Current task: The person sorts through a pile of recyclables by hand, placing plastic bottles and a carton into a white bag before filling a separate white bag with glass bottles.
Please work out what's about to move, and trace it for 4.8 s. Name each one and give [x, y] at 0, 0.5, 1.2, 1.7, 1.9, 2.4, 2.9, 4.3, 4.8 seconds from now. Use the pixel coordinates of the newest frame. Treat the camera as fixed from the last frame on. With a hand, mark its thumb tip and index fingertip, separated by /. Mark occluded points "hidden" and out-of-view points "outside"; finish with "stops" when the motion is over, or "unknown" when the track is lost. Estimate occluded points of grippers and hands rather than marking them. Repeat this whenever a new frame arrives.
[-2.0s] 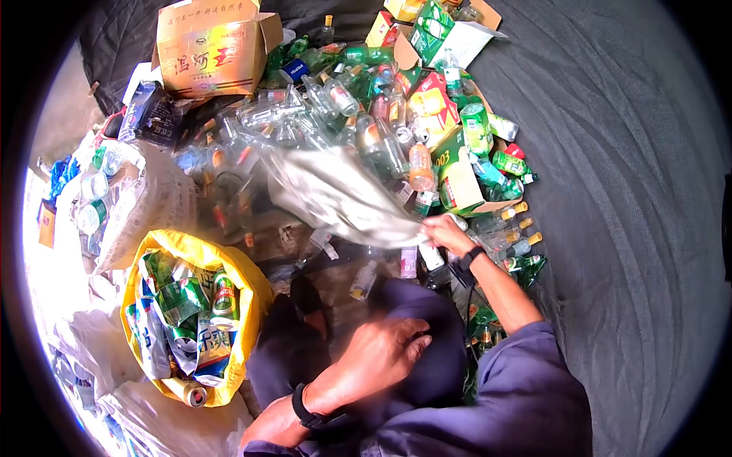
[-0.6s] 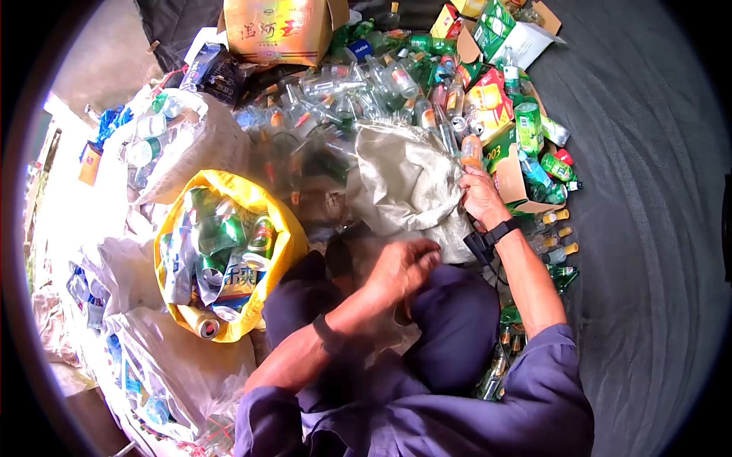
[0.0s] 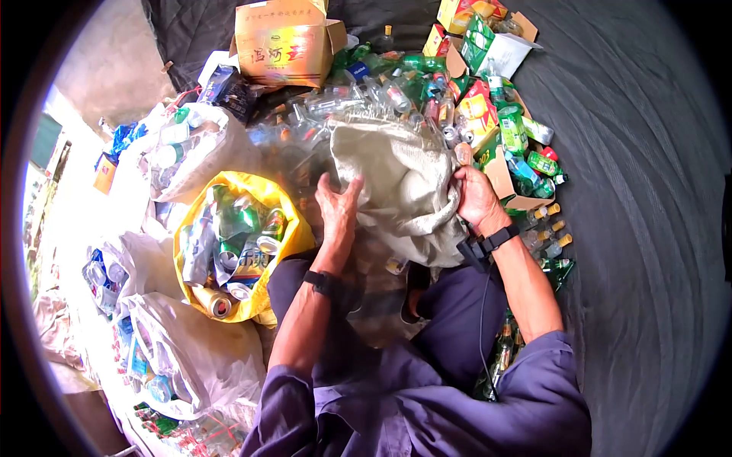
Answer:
white woven sack: [398, 189] [401, 211] [405, 202] [391, 222] [401, 226] [406, 225] [397, 195] [420, 217] [396, 218]
left hand: [354, 176]/[326, 173] [347, 173]/[363, 170] [398, 216]/[387, 177] [400, 230]/[404, 212] [403, 232]/[400, 221] [378, 187]/[381, 191] [376, 180]/[378, 183] [390, 204]/[392, 201] [368, 187]/[374, 181]
right hand: [454, 168]/[444, 163] [461, 194]/[453, 192] [459, 182]/[444, 180] [428, 191]/[418, 197] [434, 187]/[426, 191] [439, 176]/[448, 167] [415, 191]/[429, 175] [459, 168]/[452, 167] [420, 205]/[446, 179]

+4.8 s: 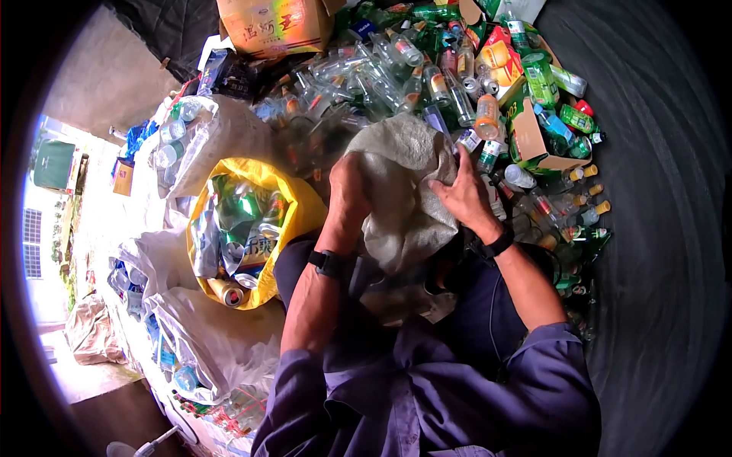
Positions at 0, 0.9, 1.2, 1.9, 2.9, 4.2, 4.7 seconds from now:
white woven sack: [403, 192] [427, 195] [410, 211] [401, 200] [393, 165] [427, 190] [425, 198]
left hand: [365, 160]/[373, 152] [428, 188]/[411, 147] [389, 161]/[392, 166] [332, 143]/[343, 134] [308, 137]/[325, 125] [399, 185]/[380, 172] [351, 146]/[363, 146]
right hand: [431, 175]/[461, 142] [464, 148]/[452, 154] [434, 151]/[444, 144] [442, 156]/[433, 163] [476, 144]/[460, 145] [473, 131]/[454, 133] [488, 149]/[475, 151]

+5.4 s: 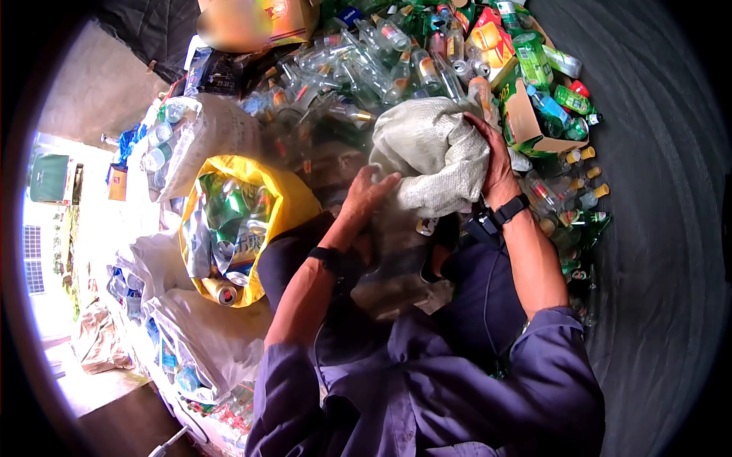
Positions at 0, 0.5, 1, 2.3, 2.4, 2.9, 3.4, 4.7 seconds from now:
white woven sack: [429, 154] [405, 140] [369, 141] [404, 186] [405, 183] [354, 133] [331, 115] [355, 126]
small white plastic bottle: [427, 225] [427, 225] [427, 225] [427, 225] [427, 225] [427, 225] [427, 225] [460, 104]
left hand: [397, 174]/[378, 165] [334, 144]/[348, 138] [305, 133]/[324, 124] [361, 166]/[362, 156] [358, 167]/[359, 161] [296, 121]/[310, 118] [273, 118]/[284, 112] [314, 122]/[323, 118]
right hand: [468, 129]/[458, 109] [481, 109]/[468, 105] [436, 121]/[452, 109] [430, 148]/[435, 142] [429, 141]/[431, 131] [478, 116]/[473, 119] [445, 201]/[453, 207] [470, 113]/[479, 102]

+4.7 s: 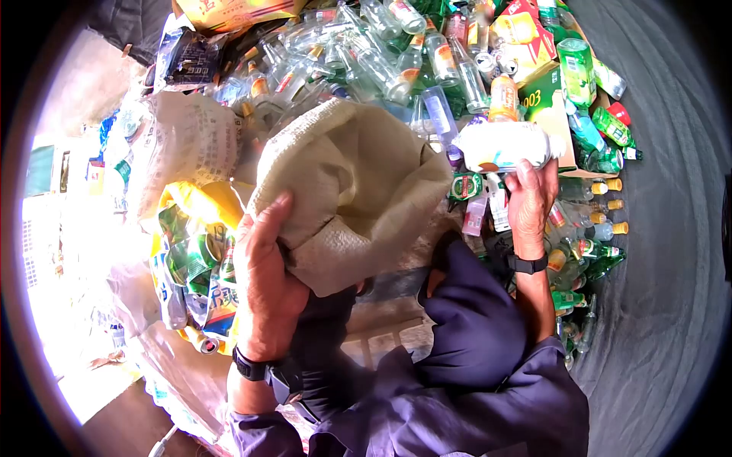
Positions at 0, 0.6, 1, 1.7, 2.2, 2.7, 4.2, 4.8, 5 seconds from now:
white woven sack: [349, 192] [338, 207] [362, 202] [396, 219] [408, 224] [396, 216] [408, 250] [392, 234] [381, 231]
pink plastic bottle: [475, 214] [475, 214] [476, 210] [505, 218] [436, 238] hidden hidden hidden hidden
left hand: [280, 192]/[297, 171] [245, 197]/[265, 175] [272, 192]/[288, 174] [338, 204]/[349, 182] [381, 213]/[391, 194] [381, 219]/[391, 208] [362, 281]/[389, 260] [367, 301]/[369, 287] [363, 301]/[364, 287]
right hand: [518, 161]/[528, 140] [492, 208]/[493, 211] [469, 225]/[478, 230] [514, 249]/[512, 244] [457, 255]/[454, 220] [408, 215]/[406, 199] [443, 256]/[441, 251] [379, 164]/[378, 162] [375, 166]/[375, 162]

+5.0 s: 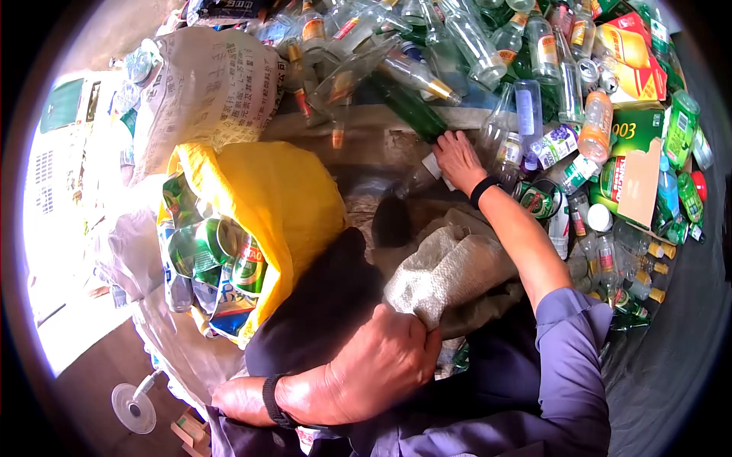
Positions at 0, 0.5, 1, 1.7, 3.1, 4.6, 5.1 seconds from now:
white woven sack: [452, 272] [455, 297] [443, 330] [447, 322] [444, 274] [463, 256] [432, 257]
clear plastic bottle with green and white label: [426, 171] [438, 121] [491, 314] [490, 319] hidden hidden hidden
green beer can: [538, 200] [538, 200] [538, 200] [538, 200] [538, 200] [538, 200] [505, 196]
left hand: [410, 355]/[416, 340] [405, 342]/[416, 324] [406, 312]/[400, 311] [419, 303]/[428, 273] [393, 298]/[402, 294] [424, 318]/[433, 283] [423, 329]/[441, 288]
right hand: [443, 154]/[442, 148] [464, 161]/[478, 143] [517, 340]/[537, 317] [499, 316]/[495, 311] unknown

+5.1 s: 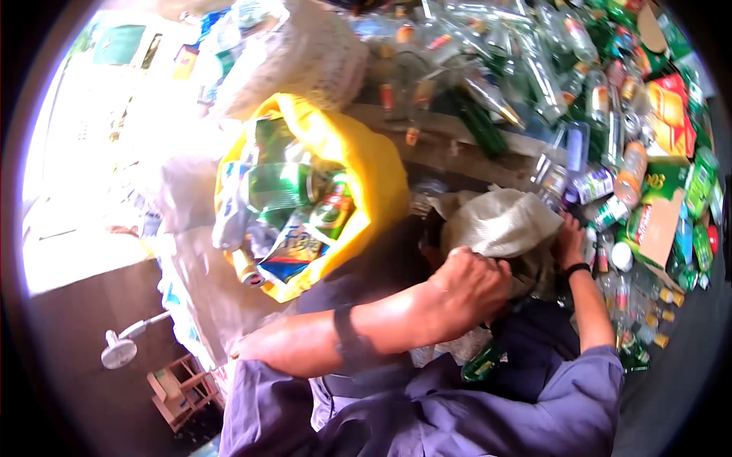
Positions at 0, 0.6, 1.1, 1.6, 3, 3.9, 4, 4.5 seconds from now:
white woven sack: [501, 234] [483, 248] [496, 233] [459, 261] [518, 238] [509, 239] [511, 237] [513, 230]
green beer can: [549, 210] [471, 144] [280, 252] [287, 250] stops
clear plastic bottle with yellow and white label: [552, 189] hidden hidden hidden [561, 199] [529, 273] [535, 279] [505, 272]
left hand: [482, 297]/[503, 262] [471, 340]/[477, 311] [479, 331]/[489, 308] [475, 326]/[491, 305] [479, 289]/[484, 266] [487, 265]/[486, 242] [487, 262]/[485, 239] [474, 273]/[472, 261]
right hand: [559, 234]/[563, 214] [467, 182]/[482, 114] [292, 263]/[270, 220] [334, 227]/[329, 173] [556, 214]/[561, 214] [536, 278]/[547, 268] [541, 283]/[551, 273] [509, 229]/[500, 239]

